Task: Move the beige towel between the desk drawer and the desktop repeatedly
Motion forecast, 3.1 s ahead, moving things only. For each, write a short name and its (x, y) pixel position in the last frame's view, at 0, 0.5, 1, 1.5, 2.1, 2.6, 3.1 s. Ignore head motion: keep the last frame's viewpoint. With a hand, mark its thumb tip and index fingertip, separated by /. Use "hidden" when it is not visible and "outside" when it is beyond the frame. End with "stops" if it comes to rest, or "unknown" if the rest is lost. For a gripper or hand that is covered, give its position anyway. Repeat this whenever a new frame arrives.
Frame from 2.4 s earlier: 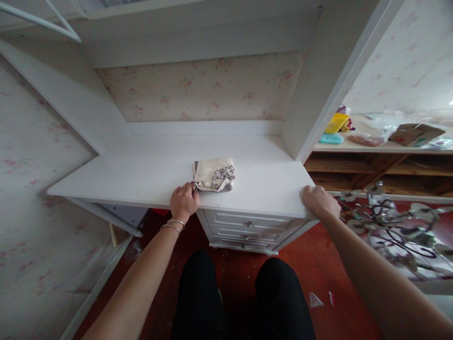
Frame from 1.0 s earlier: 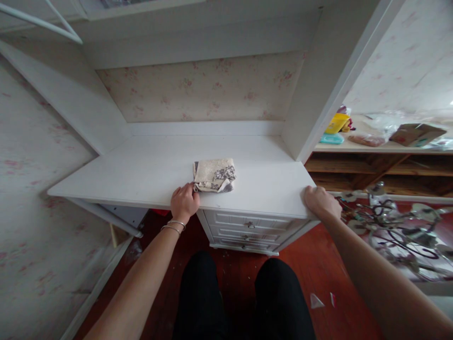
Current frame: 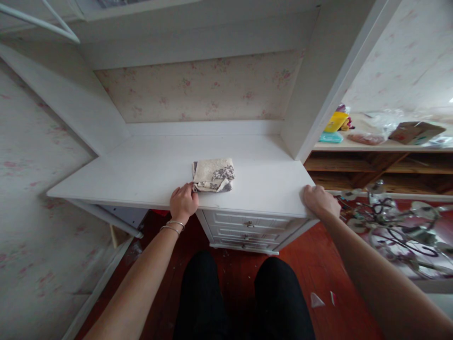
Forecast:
right hand: (308, 186)/(313, 193) (309, 186)/(314, 193) (308, 186)/(313, 193) (309, 186)/(313, 191) (258, 234)/(255, 227) (247, 231)/(247, 222) (245, 231)/(245, 229)

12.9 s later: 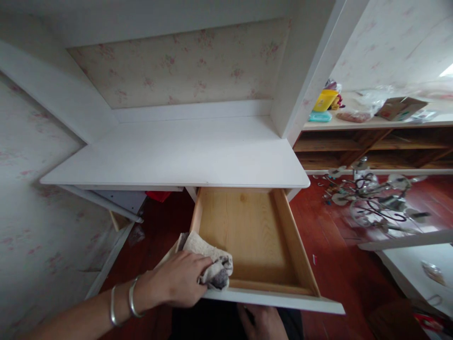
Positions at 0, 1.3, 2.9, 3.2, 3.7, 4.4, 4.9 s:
beige patterned towel: (205, 260) (305, 263) (232, 226) (172, 237) (184, 239) (207, 211) (213, 204)
white-fronted wooden desk drawer: (248, 247) (248, 247) (286, 235) (244, 213) (235, 201) (237, 195) (237, 195)
left hand: (202, 284)/(211, 274) (310, 286)/(329, 281) (211, 218)/(200, 204) (157, 232)/(156, 221) (177, 235)/(174, 226) (204, 205)/(207, 202) (212, 198)/(213, 195)
right hand: (240, 306)/(234, 308) (242, 307)/(235, 309) (236, 274)/(236, 274) (238, 236)/(233, 240) (236, 202)/(232, 203) (272, 152)/(271, 149) (284, 157)/(288, 159)

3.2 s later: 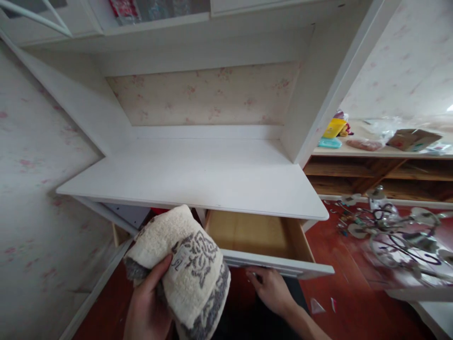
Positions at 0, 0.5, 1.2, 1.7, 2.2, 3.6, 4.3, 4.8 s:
beige patterned towel: (183, 269) (193, 271) (217, 236) (223, 229) (223, 223) (238, 233) (183, 208) (220, 175)
white-fronted wooden desk drawer: (258, 244) (246, 228) (249, 221) stops
left hand: (168, 263)/(167, 247) (187, 265)/(183, 253) (214, 230)/(217, 226) (222, 222)/(223, 218) (220, 217)/(218, 212) (241, 229)/(240, 225) (180, 203)/(181, 193) (228, 189)/(227, 176)
right hand: (250, 271)/(244, 274) (247, 229)/(243, 229) (289, 181)/(287, 176) (300, 185)/(303, 186) stops

